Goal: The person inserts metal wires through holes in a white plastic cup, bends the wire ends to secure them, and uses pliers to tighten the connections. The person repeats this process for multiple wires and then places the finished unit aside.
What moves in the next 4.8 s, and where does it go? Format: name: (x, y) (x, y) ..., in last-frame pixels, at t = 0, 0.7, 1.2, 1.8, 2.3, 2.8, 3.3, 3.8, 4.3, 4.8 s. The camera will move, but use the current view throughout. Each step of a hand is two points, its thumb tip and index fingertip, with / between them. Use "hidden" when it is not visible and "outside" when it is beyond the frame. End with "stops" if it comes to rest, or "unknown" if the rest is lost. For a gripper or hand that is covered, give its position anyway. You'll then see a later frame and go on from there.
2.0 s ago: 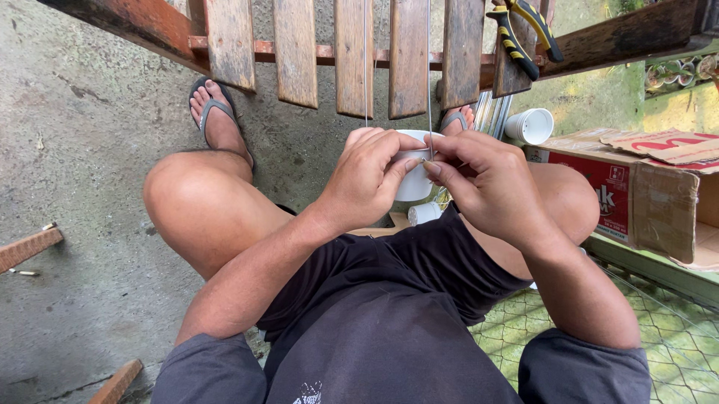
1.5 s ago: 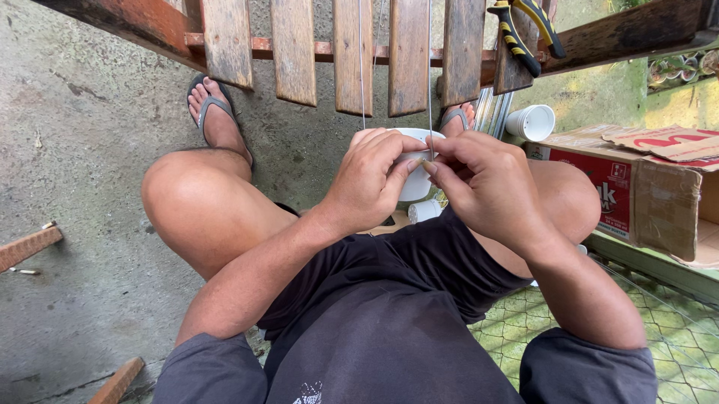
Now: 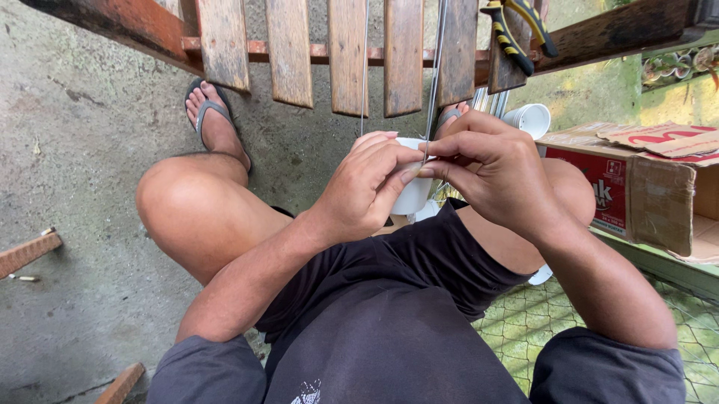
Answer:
white plastic cup: (409, 177) (383, 192) (374, 187) (376, 186) (382, 181) (393, 172) stops
three-strand metal wire hanger: (436, 72) (387, 61) (368, 36) (442, 71) (433, 75) (434, 72) (436, 84) (431, 86) (428, 83) (426, 79)
left hand: (415, 176)/(419, 160) (386, 178)/(374, 167) (370, 169)/(356, 161) (333, 152)/(339, 150) (378, 186)/(370, 155) (407, 176)/(398, 171) (411, 168)/(401, 168) (413, 158)/(405, 162) (409, 159)/(403, 163) (405, 159)/(400, 163)
right hand: (427, 165)/(427, 148) (411, 124)/(410, 107) (410, 108)/(384, 111) (445, 148)/(432, 156) (433, 151)/(420, 157) (425, 161)/(422, 151) (429, 166)/(428, 154) (427, 168)/(423, 147) stops

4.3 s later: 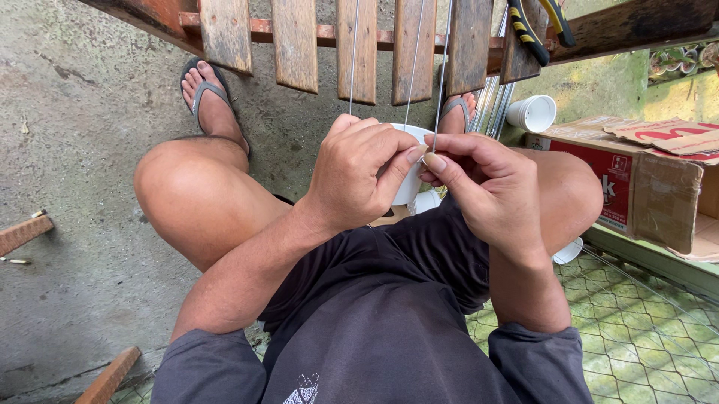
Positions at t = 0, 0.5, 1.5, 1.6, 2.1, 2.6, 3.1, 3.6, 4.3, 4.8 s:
white plastic cup: (406, 163) (403, 162) (400, 164) (399, 164) (398, 161) (398, 162) (399, 161) (406, 166) (401, 175) (393, 174)
three-strand metal wire hanger: (443, 70) (440, 65) (435, 65) (435, 65) (435, 62) (436, 63) (434, 63) (432, 70) (428, 67) (424, 21)
left hand: (419, 151)/(412, 155) (415, 151)/(409, 155) (409, 151)/(402, 155) (408, 152)/(403, 154) (409, 153)/(407, 154) (409, 152)/(407, 154) (412, 151)/(411, 152) (421, 157)/(417, 160) (411, 163)/(410, 164) (394, 163)/(389, 154)
right hand: (435, 160)/(429, 140) (433, 160)/(428, 139) (426, 161)/(422, 139) (426, 161)/(422, 140) (426, 157)/(422, 139) (425, 158)/(420, 140) (425, 156)/(421, 135) (427, 157)/(425, 137) (408, 168)/(420, 145) (410, 164)/(414, 150)

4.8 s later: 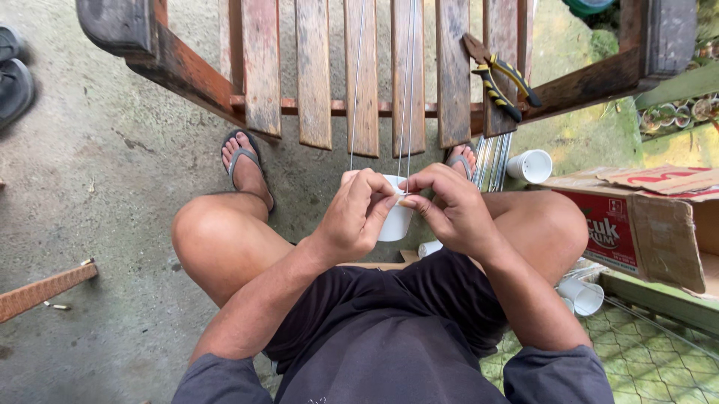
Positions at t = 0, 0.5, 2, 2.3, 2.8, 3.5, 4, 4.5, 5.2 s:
white plastic cup: (392, 209) (397, 210) (406, 175) (402, 188) (400, 188) (403, 189) (397, 188) (384, 166) (373, 179)
three-strand metal wire hanger: (409, 92) (413, 68) (437, 77) (411, 84) (417, 70) (437, 76) (418, 53) (411, 18) (408, 35)
yellow and black pliers: (494, 72) (494, 72) (494, 72) (494, 72) (494, 72) (494, 72) (494, 72) (492, 65) (494, 90)
left hand: (392, 199)/(387, 191) (396, 196)/(393, 185) (418, 216)/(382, 128) (410, 237)/(389, 146) (408, 246)/(388, 146) (412, 241)/(398, 152) (405, 239)/(394, 158) (395, 220)/(384, 142) (375, 239)/(371, 150)
right hand: (407, 201)/(410, 188) (408, 197)/(411, 187) (396, 206)/(403, 200) (463, 251)/(513, 191) (442, 204)/(424, 179) (421, 165)/(422, 149) (430, 140)/(423, 129) (470, 80)/(507, 44) (481, 116)/(480, 104)

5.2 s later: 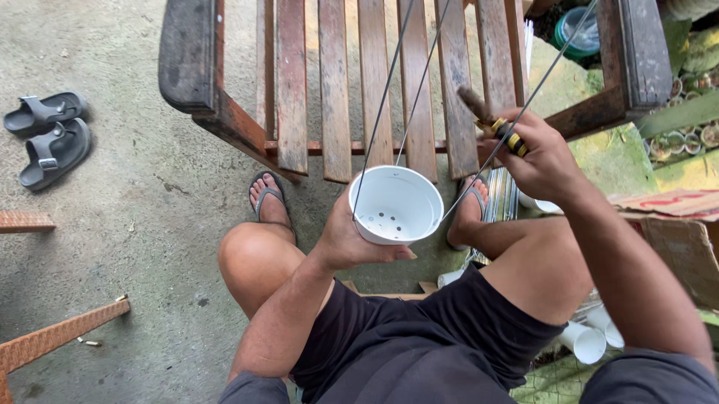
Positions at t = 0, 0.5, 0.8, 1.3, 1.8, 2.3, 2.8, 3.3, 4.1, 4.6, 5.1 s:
white plastic cup: (395, 206) (403, 212) stops
three-strand metal wire hanger: (420, 85) (437, 92) (441, 94) (439, 94) (448, 86) (459, 72) (455, 89) (460, 78) (456, 77) (450, 78) (449, 86)
yellow and black pliers: (499, 126) (473, 156) (463, 159) (459, 162) (464, 162) (467, 160) (466, 167) (469, 168) (464, 170) stops
left hand: (400, 261)/(392, 181) (408, 265)/(397, 177) (411, 264)/(401, 178) (413, 265)/(400, 179) (413, 265)/(403, 181) (415, 264)/(407, 179) (414, 263)/(406, 182) (416, 261)/(408, 180) (416, 261)/(406, 180) stops
right hand: (489, 149)/(487, 138) (523, 162)/(492, 146) (510, 168)/(488, 151) (497, 174)/(477, 155) (505, 175)/(482, 151) (505, 179)/(483, 154) (508, 183)/(488, 157) (502, 180)/(492, 155) (499, 178)/(488, 157) (496, 176)/(488, 161) (498, 180)/(491, 167)

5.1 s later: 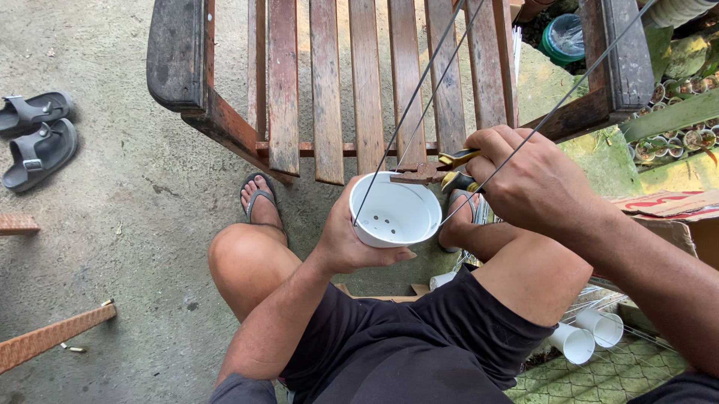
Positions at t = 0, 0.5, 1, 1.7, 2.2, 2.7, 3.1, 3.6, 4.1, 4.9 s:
three-strand metal wire hanger: (437, 86) (434, 83) (441, 80) (423, 72) (422, 71) (425, 72) (418, 47) (420, 77) (443, 78) (449, 73)
yellow and black pliers: (449, 169) (448, 163) (449, 157) (445, 151) (446, 153) (444, 155) (444, 149) (445, 159) (450, 149) (451, 158)
left hand: (406, 259)/(390, 181) (407, 263)/(388, 178) (412, 266)/(389, 177) (410, 257)/(379, 156) (412, 260)/(381, 154) (410, 260)/(379, 157) (406, 254)/(378, 148) (407, 262)/(375, 156) (407, 264)/(382, 154) (409, 263)/(382, 156)
right hand: (485, 179)/(478, 166) (487, 173)/(479, 157) (491, 165)/(479, 149) (490, 153)/(480, 143) (491, 160)/(482, 152) (490, 161)/(483, 155) (484, 158)/(473, 149) (490, 170)/(479, 160) (487, 142)/(482, 136) (498, 165)/(486, 161)

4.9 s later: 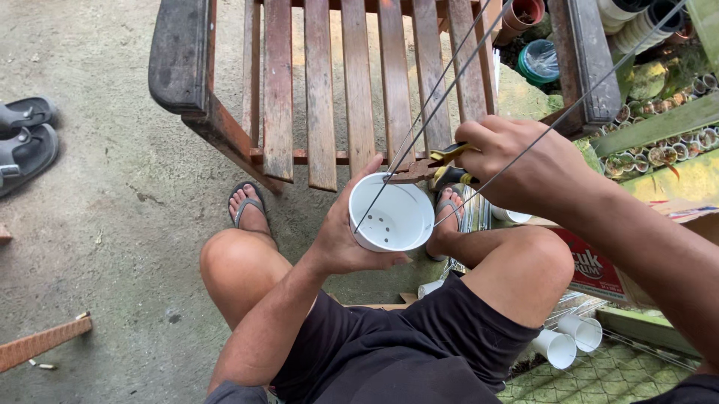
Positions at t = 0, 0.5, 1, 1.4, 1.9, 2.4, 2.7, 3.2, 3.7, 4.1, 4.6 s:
white plastic cup: (391, 212) (392, 214) (391, 214) (391, 215) (395, 198) (422, 145) (425, 147) (417, 139) (407, 138) stops
three-strand metal wire hanger: (439, 88) (436, 90) (420, 89) (421, 87) (438, 77) (493, 43) (498, 38) (505, 29) (466, 43) (463, 52) (418, 42)
yellow and black pliers: (442, 166) (443, 170) (443, 170) (443, 171) (464, 158) (485, 106) (499, 125) (492, 142) (480, 140) (478, 148) (480, 151)
left hand: (402, 265)/(376, 163) (404, 267)/(383, 181) (403, 266)/(382, 183) (405, 265)/(383, 182) (399, 248)/(384, 161) (408, 182)/(391, 113) (435, 201)/(390, 112) (442, 179)/(409, 113) (431, 174)/(397, 117) (432, 183)/(394, 121) (428, 179)/(394, 121)
right hand: (484, 172)/(473, 169) (480, 186)/(464, 169) (467, 185)/(466, 172) (470, 180)/(467, 171) (447, 174)/(437, 167) (472, 121)/(443, 114) (479, 137)/(459, 125) (465, 154)/(457, 137) (451, 149)/(443, 137) (444, 155)/(441, 137) (442, 158)/(440, 140)

